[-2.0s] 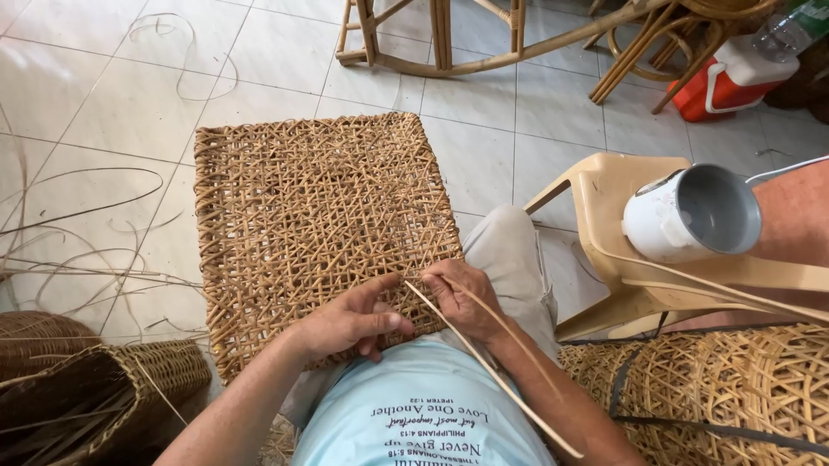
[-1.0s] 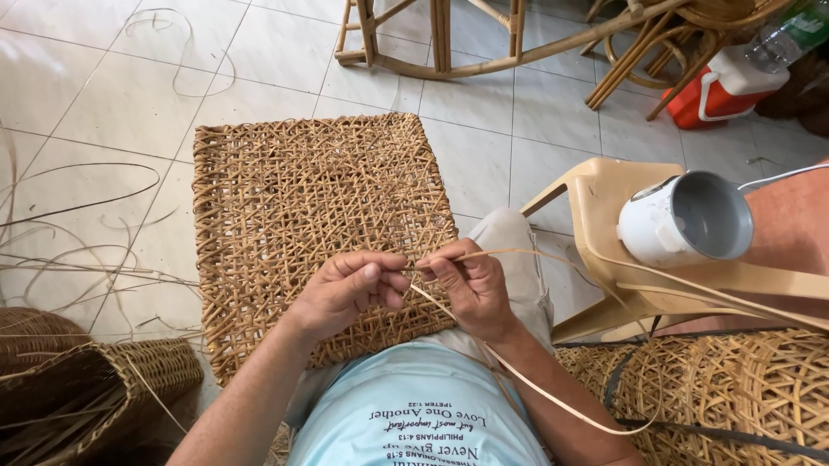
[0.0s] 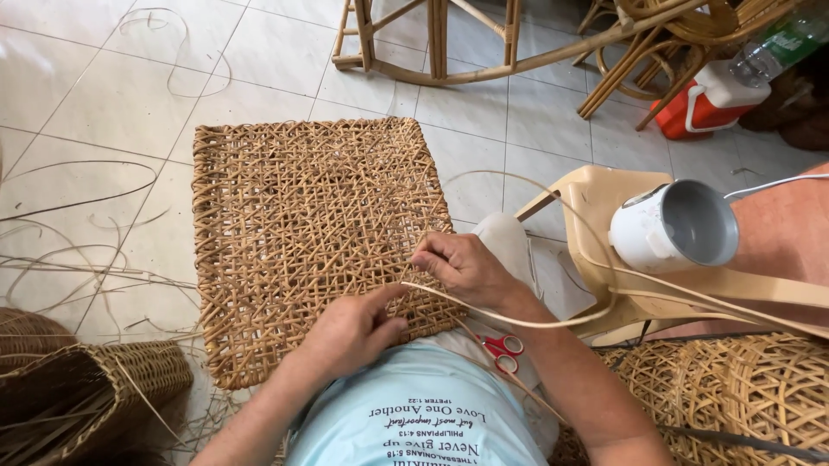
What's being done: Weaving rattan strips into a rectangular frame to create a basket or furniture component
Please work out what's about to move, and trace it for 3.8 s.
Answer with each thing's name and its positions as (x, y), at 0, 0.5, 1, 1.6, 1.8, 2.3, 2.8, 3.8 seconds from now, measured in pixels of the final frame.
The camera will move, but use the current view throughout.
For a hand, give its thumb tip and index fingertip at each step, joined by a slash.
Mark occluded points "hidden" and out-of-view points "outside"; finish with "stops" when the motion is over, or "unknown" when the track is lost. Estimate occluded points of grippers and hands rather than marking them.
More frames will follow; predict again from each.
long thin rattan strip: (589, 227) (527, 383) (446, 301) (518, 324) (549, 338) (556, 363) (559, 374) (529, 380)
left hand: (408, 331)/(412, 291) (415, 332)/(430, 306) (408, 334)/(433, 302) (412, 334)/(435, 305) (408, 337)/(433, 304) (390, 316)/(387, 293) (398, 312)/(386, 298) (407, 337)/(390, 282)
right hand: (412, 253)/(416, 265) (391, 263)/(421, 268) (374, 270)/(354, 220) (393, 272)/(410, 277) (402, 272)/(412, 279) (413, 277)/(412, 279) stops

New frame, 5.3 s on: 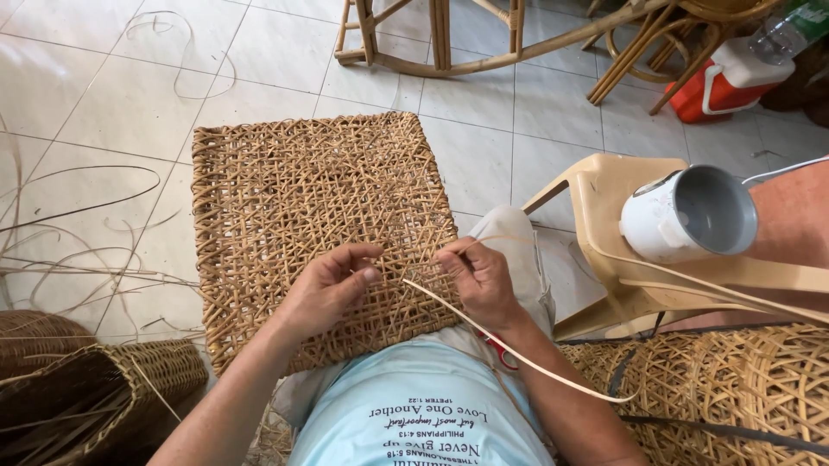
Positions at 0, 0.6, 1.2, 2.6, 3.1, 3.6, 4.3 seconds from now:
long thin rattan strip: (570, 383) (589, 264) (584, 376) (412, 298) (426, 281) (537, 302) (509, 386)
left hand: (370, 275)/(379, 249) (392, 274)/(403, 262) (386, 280)/(398, 258) (424, 330)/(417, 330) (422, 329)/(426, 319) (416, 332)/(427, 314) (374, 302)/(380, 275)
right hand: (442, 250)/(434, 261) (426, 254)/(419, 257) (421, 255)/(419, 259) (360, 257)/(367, 265) (368, 266)/(383, 267) (396, 262)/(408, 263) (412, 271)/(410, 277)

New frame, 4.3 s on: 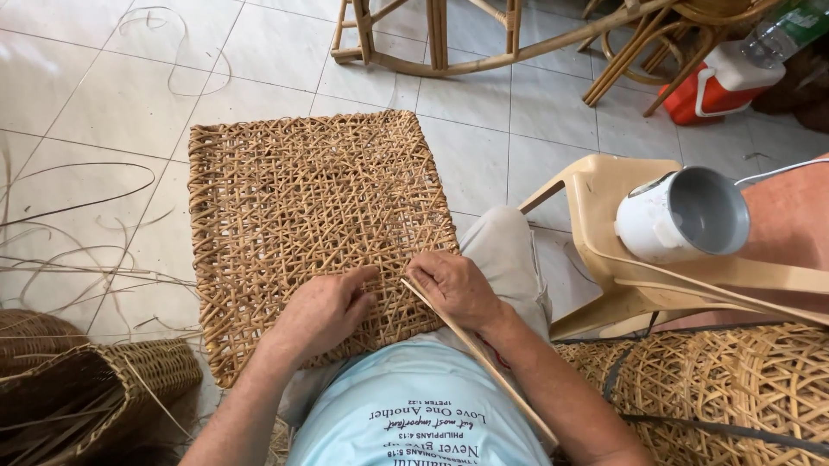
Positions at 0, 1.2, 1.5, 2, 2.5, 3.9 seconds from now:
long thin rattan strip: (505, 386) (524, 407) (543, 384) (542, 381) (541, 378) (508, 386)
left hand: (370, 302)/(377, 275) (386, 299)/(391, 279) (382, 307)/(377, 290) (390, 302)/(387, 289) (394, 281)/(390, 281) (384, 264)/(383, 256)
right hand: (409, 271)/(407, 277) (411, 274)/(414, 278) (415, 271)/(415, 277) (417, 272)/(417, 277) (417, 273)/(416, 279) (388, 295)/(401, 272)

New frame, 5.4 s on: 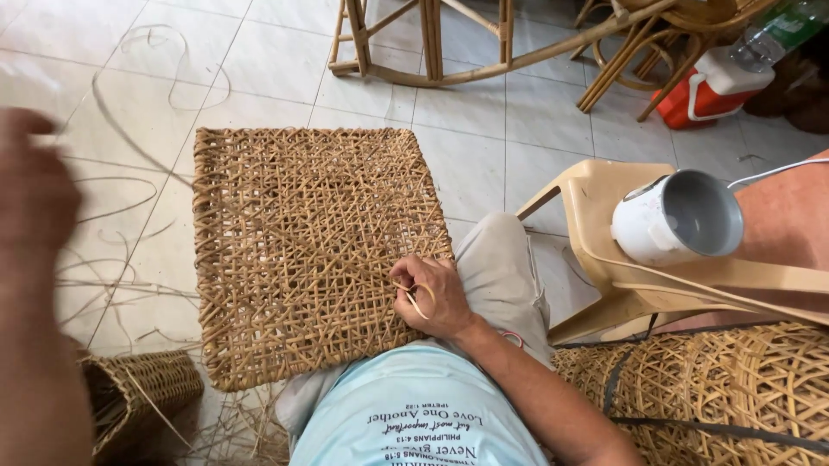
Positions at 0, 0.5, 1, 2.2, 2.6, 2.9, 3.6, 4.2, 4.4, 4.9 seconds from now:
long thin rattan strip: (194, 189) (410, 296) (256, 209) (193, 269) (192, 248) (188, 253) (193, 245) stops
right hand: (406, 296)/(396, 278) (404, 296)/(395, 273) (404, 293)/(395, 274) (398, 295)/(391, 286) (406, 288)/(398, 286) (433, 291)/(425, 283) (445, 322)/(456, 330) (457, 325)/(480, 335) (462, 323)/(483, 335) (470, 323)/(493, 334)

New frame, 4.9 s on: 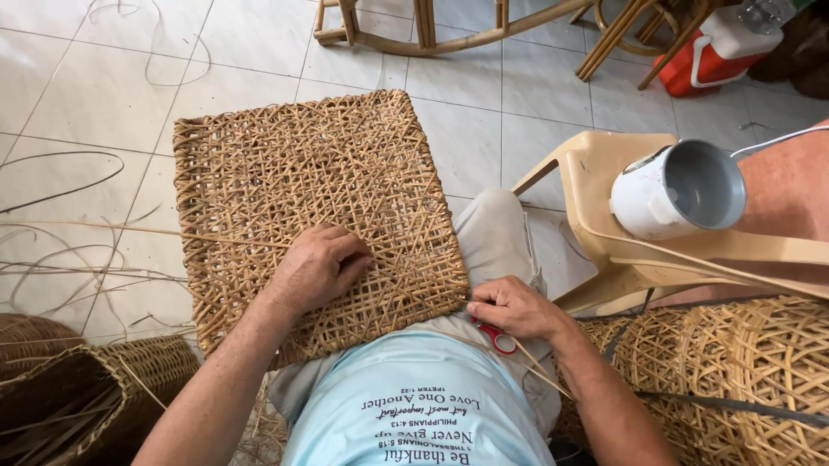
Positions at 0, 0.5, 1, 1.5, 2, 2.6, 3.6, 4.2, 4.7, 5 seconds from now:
long thin rattan strip: (175, 233) (167, 233) (165, 230) (171, 232) (173, 234) (176, 230) (193, 207) stops
red-handled scissors: (491, 333) (491, 333) (491, 333) (491, 333) (483, 336) (553, 299) (413, 282) stops
short rattan strip: (538, 371) (525, 375) (522, 381) (540, 391) (509, 367) stops
left hand: (370, 264)/(367, 255) (371, 263)/(368, 254) (374, 260)/(370, 253) (372, 261)/(368, 253) (367, 255)/(363, 249) (365, 255)/(356, 252) (380, 246)/(362, 250) stops
right hand: (469, 307)/(493, 317) (474, 308)/(493, 320) (468, 308)/(492, 320) (482, 305)/(484, 316) (501, 346)/(507, 331) (563, 314)/(571, 310) (429, 304)/(453, 292) (423, 303)/(447, 288) (425, 309)/(450, 293) (424, 306)/(450, 294)

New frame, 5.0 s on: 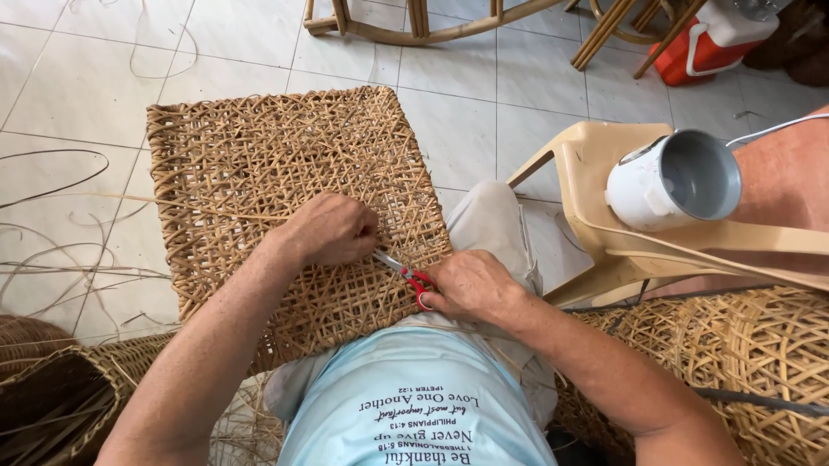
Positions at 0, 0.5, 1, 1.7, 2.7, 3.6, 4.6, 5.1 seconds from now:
long thin rattan strip: (179, 205) (177, 204) (179, 209) (155, 202) (172, 256) (169, 255) (166, 255) (135, 252)
red-handled scissors: (407, 274) (405, 272) (402, 271) (414, 270) (494, 286) (513, 289) stops
short rattan strip: (505, 356) (505, 356) (505, 356) (505, 356) (505, 356) (500, 378) (505, 369) (521, 371)
left hand: (374, 238)/(357, 249) (372, 242)/(362, 246) (377, 246)/(368, 253) (335, 176)/(327, 172) (364, 265)/(363, 252) (375, 256)/(370, 249) (373, 252)/(371, 245) (308, 252)/(314, 229)
right hand: (418, 300)/(445, 288) (417, 295)/(443, 282) (412, 296)/(441, 281) (430, 290)/(446, 286) (515, 304)/(513, 303) (435, 295)/(456, 301) (440, 292)/(458, 302) (458, 306)/(463, 303)

